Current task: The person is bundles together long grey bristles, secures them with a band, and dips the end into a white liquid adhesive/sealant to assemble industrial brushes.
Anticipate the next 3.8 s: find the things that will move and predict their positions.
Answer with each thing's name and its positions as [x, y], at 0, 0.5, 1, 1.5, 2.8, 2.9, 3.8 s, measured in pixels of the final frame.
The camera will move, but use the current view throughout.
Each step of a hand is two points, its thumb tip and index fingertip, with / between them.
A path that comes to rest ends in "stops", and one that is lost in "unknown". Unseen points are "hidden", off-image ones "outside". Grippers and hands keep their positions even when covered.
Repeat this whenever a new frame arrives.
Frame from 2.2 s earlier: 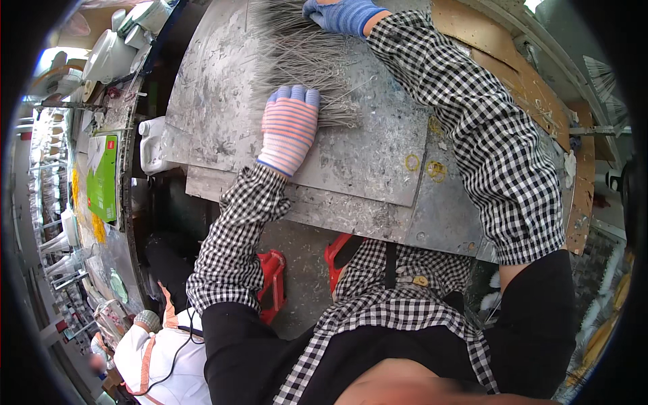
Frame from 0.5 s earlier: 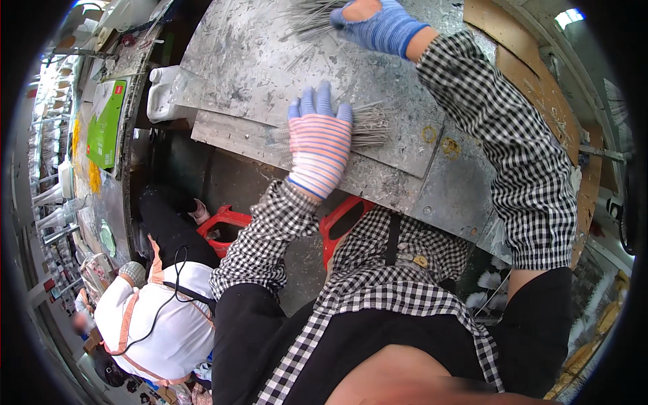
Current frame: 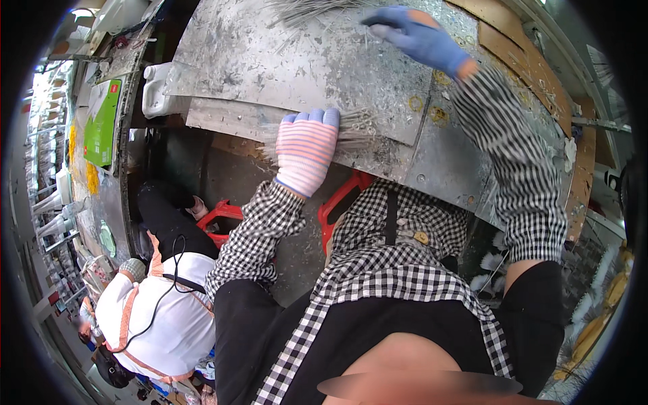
bundle of grey bristles: [324, 132] [491, 188] [500, 179] [479, 186] [449, 151] [451, 145] [416, 201]
left hand: [330, 133]/[333, 112] [479, 195]/[488, 165] [432, 193]/[448, 127] [477, 160]/[487, 141] [475, 181]/[480, 152] [468, 176]/[470, 150] [424, 209]/[438, 189]
right hand: [384, 32]/[375, 22] [492, 190]/[527, 163] [508, 169]/[538, 163] [462, 183]/[489, 162] [445, 201]/[492, 140] [425, 181]/[460, 137] [424, 199]/[440, 166]

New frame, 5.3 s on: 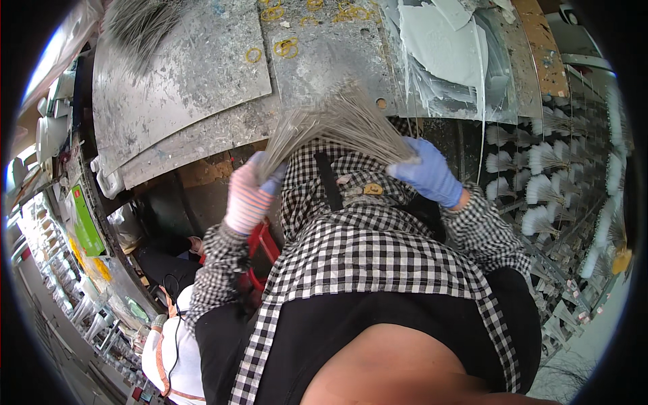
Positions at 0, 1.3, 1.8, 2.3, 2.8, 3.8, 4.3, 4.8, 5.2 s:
bundle of grey bristles: [339, 127] [323, 153] [311, 49] [300, 47] [287, 45] [353, 109] [347, 120] [350, 122] [346, 114]
left hand: [281, 163]/[279, 151] [337, 167]/[342, 114] [351, 63]/[335, 35] [286, 40]/[278, 41] [343, 49]/[314, 11] [233, 165]/[206, 119] [255, 159]/[247, 141] [326, 166]/[326, 144] [363, 163]/[361, 127]
right hand: [394, 161]/[394, 145] [342, 207]/[336, 195] [363, 48]/[350, 9] [231, 146]/[182, 90] [318, 105]/[293, 3] [351, 172]/[348, 154] [353, 165]/[343, 159] [350, 166]/[344, 160] [342, 186]/[336, 173]

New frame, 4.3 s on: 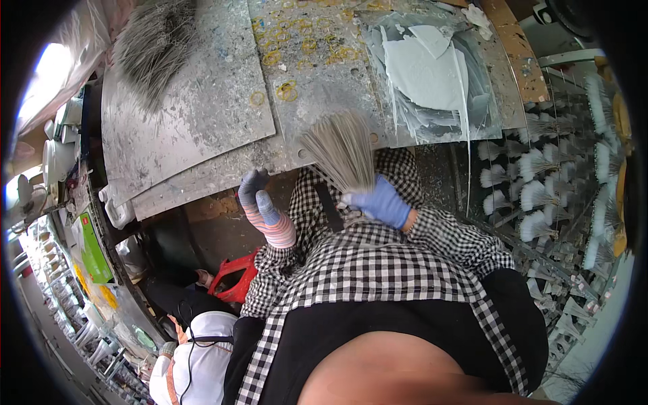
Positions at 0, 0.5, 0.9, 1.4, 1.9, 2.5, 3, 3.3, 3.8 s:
bundle of grey bristles: [344, 154] [347, 155] [343, 149] [346, 174] [343, 147] [339, 161] [344, 162] [348, 169] [322, 115]
left hand: [263, 193]/[255, 176] [328, 197]/[326, 177] [361, 192]/[357, 159] [340, 185]/[353, 174] [338, 174]/[345, 163] [354, 220]/[345, 185] [340, 205]/[344, 164] [384, 199]/[382, 135] [351, 115]/[344, 96]
right hand: [352, 195]/[342, 190] [350, 195]/[344, 191] [343, 214]/[337, 203] [341, 207]/[337, 196] [347, 194]/[343, 191] [349, 207]/[344, 200] [347, 216]/[343, 208] [350, 225]/[324, 174] [333, 151]/[336, 84]

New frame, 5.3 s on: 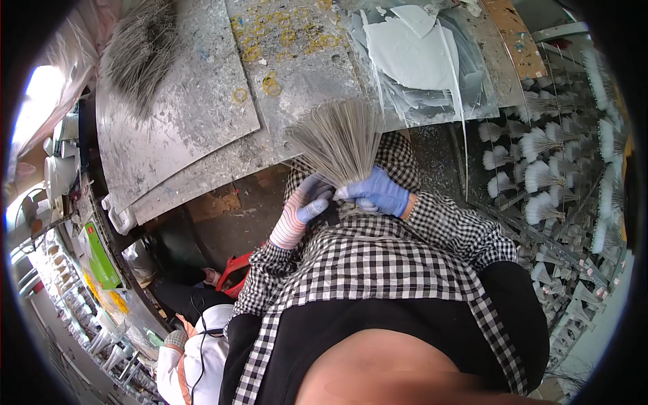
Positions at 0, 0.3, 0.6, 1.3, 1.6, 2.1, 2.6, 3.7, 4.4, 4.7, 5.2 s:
bundle of grey bristles: [341, 145] [317, 166] [299, 161] [270, 159] [236, 156] [312, 101] hidden [291, 138] [344, 118] [334, 125] [336, 87]
left hand: [325, 204]/[328, 171] [302, 160]/[326, 114] [273, 124]/[287, 94] [230, 137]/[231, 121] [200, 142]/[199, 131] [344, 105]/[323, 79] [316, 116]/[314, 93] [297, 138]/[284, 101] [279, 185]/[256, 172] [253, 175]/[229, 170] [216, 127]/[201, 131]
right hand: [342, 194]/[339, 188] [341, 229]/[325, 215] [343, 190]/[316, 183] [335, 166]/[335, 157] [399, 130]/[400, 128] [351, 93]/[350, 75] [220, 194]/[171, 148] [306, 178]/[306, 108] [348, 170]/[349, 169] [342, 164]/[341, 165] [333, 132]/[332, 133]

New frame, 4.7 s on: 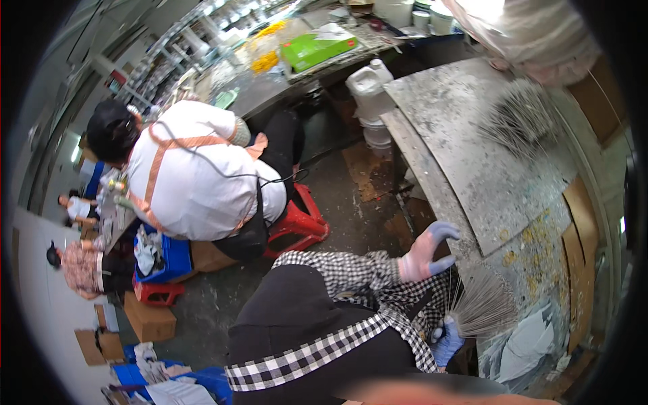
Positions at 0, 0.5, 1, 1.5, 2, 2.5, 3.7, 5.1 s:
bundle of grey bristles: [479, 307] [506, 304] [499, 276] [487, 284] [491, 278] [511, 289] [471, 309] [496, 305]
left hand: [456, 257]/[457, 233] [476, 207]/[472, 193] [474, 209]/[470, 194] [474, 206]/[469, 194] [477, 208]/[472, 195] [476, 214]/[473, 201] [477, 341]/[513, 313] [496, 349]/[537, 329]
right hand: [449, 318]/[446, 316] [472, 306]/[470, 305] [464, 285]/[464, 280] [450, 291]/[448, 288] [455, 290]/[454, 283] [475, 301]/[479, 293] [428, 324]/[469, 282] [461, 328]/[485, 295]

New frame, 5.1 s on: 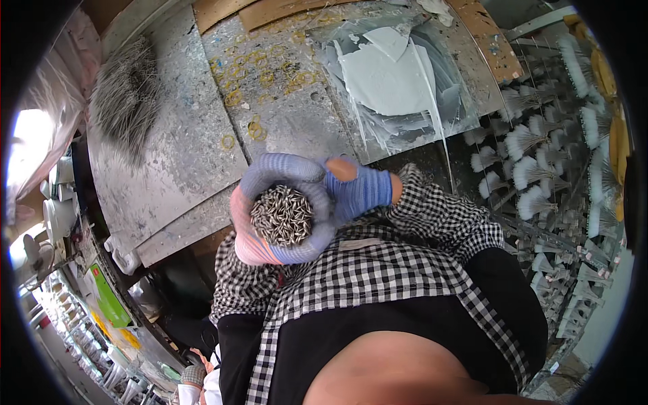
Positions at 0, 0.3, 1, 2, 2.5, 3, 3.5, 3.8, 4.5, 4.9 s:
bundle of grey bristles: [282, 215] [285, 142] [293, 152] [276, 163] stops
thin white-coated spreading rod: [436, 111] [436, 111] [436, 111] [428, 121] [427, 128] [422, 120] [406, 122] [392, 120] [374, 125] [403, 118]
left hand: [334, 242]/[313, 162] [317, 131]/[300, 112] [322, 147]/[311, 140] [296, 155]/[281, 150] stops
right hand: [322, 236]/[289, 189] [283, 166]/[282, 144] [346, 170]/[338, 117] [452, 198]/[449, 193] [455, 209]/[449, 203] [453, 200]/[449, 193] [436, 208]/[432, 202] [432, 206]/[429, 199] [419, 206]/[417, 199] [436, 198]/[430, 194]

